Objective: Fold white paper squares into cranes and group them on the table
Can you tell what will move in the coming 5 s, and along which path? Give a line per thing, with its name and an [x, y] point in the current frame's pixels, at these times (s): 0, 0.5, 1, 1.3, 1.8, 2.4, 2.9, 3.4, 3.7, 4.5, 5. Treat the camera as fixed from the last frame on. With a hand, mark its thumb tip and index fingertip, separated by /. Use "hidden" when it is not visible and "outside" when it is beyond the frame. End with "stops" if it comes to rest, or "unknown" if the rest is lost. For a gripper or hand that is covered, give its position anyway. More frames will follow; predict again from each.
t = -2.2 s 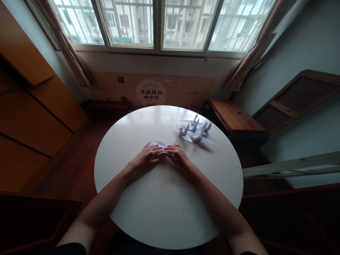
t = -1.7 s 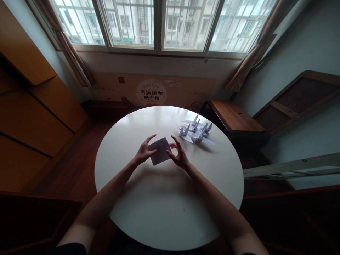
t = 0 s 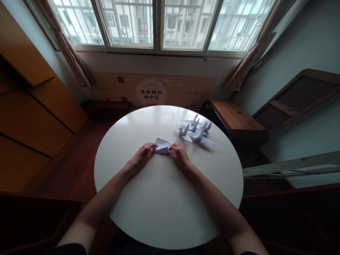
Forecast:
white folded origami paper: [163, 147] [163, 146] [165, 153] [165, 153] [163, 154] [163, 151] [162, 148] [162, 149] [159, 150] [160, 150] [160, 154]
left hand: [155, 151]/[159, 149] [158, 154]/[161, 152] [160, 157]/[163, 153] [160, 157]/[162, 152] [159, 155]/[162, 146] [157, 152]/[159, 147] [161, 158]/[162, 155] [159, 153]/[163, 149] [153, 150]/[157, 147] [157, 159]/[159, 150] [155, 151]/[156, 152]
right hand: [168, 150]/[168, 152] [166, 152]/[166, 152] [170, 147]/[172, 145] [171, 148]/[169, 144] [167, 155]/[164, 155] [168, 149]/[167, 150] [164, 154]/[163, 150] [165, 152]/[165, 146] [168, 154]/[165, 154] [165, 155]/[164, 155] [168, 151]/[167, 149]

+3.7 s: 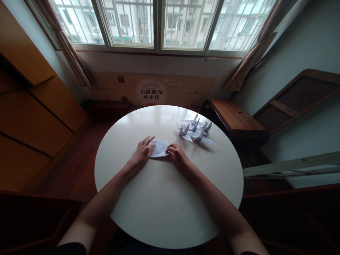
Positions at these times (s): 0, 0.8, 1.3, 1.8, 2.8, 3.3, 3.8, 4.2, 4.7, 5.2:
left hand: [153, 149]/[158, 146] [157, 159]/[160, 150] [155, 150]/[156, 152] [155, 150]/[157, 143] [152, 150]/[155, 153] [158, 156]/[158, 155] [161, 154]/[157, 158] [157, 151]/[159, 147] [160, 155]/[164, 151] [159, 153]/[162, 150]
right hand: [168, 153]/[165, 153] [165, 155]/[164, 154] [169, 150]/[167, 149] [163, 156]/[161, 151] [164, 156]/[166, 153] [163, 158]/[163, 155] [163, 157]/[165, 157] [167, 152]/[167, 152] [165, 155]/[165, 152] [167, 153]/[165, 152]

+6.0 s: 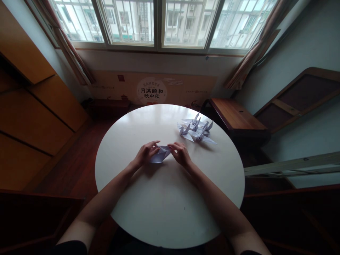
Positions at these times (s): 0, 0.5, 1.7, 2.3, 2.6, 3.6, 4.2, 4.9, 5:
left hand: [159, 149]/[161, 142] [160, 152]/[163, 149] [151, 150]/[158, 146] [158, 149]/[158, 139] [168, 169]/[169, 160] [160, 154]/[163, 150] [160, 154]/[163, 151] [157, 151]/[162, 148] [156, 150]/[161, 147]
right hand: [170, 148]/[167, 146] [163, 157]/[159, 152] [166, 154]/[166, 152] [169, 152]/[169, 155] stops

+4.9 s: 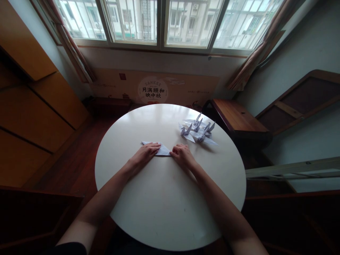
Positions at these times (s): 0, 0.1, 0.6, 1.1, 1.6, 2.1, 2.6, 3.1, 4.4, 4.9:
left hand: [159, 151]/[163, 148] [157, 150]/[162, 147] [157, 151]/[161, 148] [157, 151]/[160, 149] [158, 157]/[162, 149] [160, 158]/[160, 156] [159, 153]/[161, 153] [160, 155]/[162, 154] [161, 159]/[162, 157] [160, 154]/[163, 152]
right hand: [170, 152]/[173, 155] [171, 152]/[172, 153] [171, 152]/[171, 152] [171, 154]/[171, 156] [169, 150]/[172, 152] [165, 158]/[164, 157] [165, 155]/[164, 154] [164, 156]/[164, 154] [163, 159]/[161, 159] [165, 156]/[161, 154]

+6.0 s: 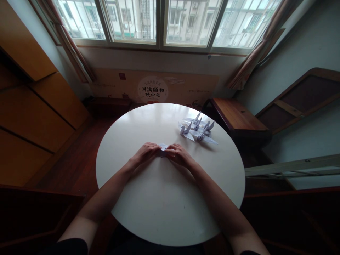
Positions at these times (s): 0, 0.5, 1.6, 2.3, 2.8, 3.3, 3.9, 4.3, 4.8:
left hand: [160, 152]/[162, 152] [160, 154]/[163, 153] [156, 151]/[155, 154] [161, 161]/[161, 156] [160, 153]/[161, 154] [160, 150]/[164, 147] [161, 151]/[164, 149] [161, 152]/[163, 153] [163, 153]/[165, 151]
right hand: [167, 156]/[162, 153] [167, 157]/[163, 152] [171, 149]/[167, 144] [166, 152]/[166, 153] [164, 155]/[163, 155] [167, 151]/[165, 144] [166, 152]/[163, 148] [165, 154]/[162, 153] [164, 153]/[163, 152]

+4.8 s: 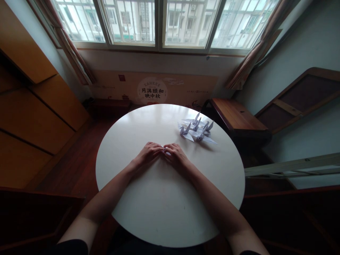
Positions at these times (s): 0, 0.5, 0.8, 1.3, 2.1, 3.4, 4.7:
white folded origami paper: [164, 149] [162, 148] [168, 138] [167, 142] [165, 146] stops
left hand: [162, 153]/[165, 151] [159, 146]/[153, 152] [164, 147]/[160, 142] [163, 145]/[161, 142] [163, 146]/[161, 138] [164, 148]/[163, 147] [163, 146]/[159, 141]
right hand: [164, 154]/[162, 153] [168, 150]/[166, 149] [172, 142]/[172, 141] [170, 144]/[170, 143] [166, 146]/[168, 145] [163, 149]/[166, 148] [166, 146]/[164, 146]

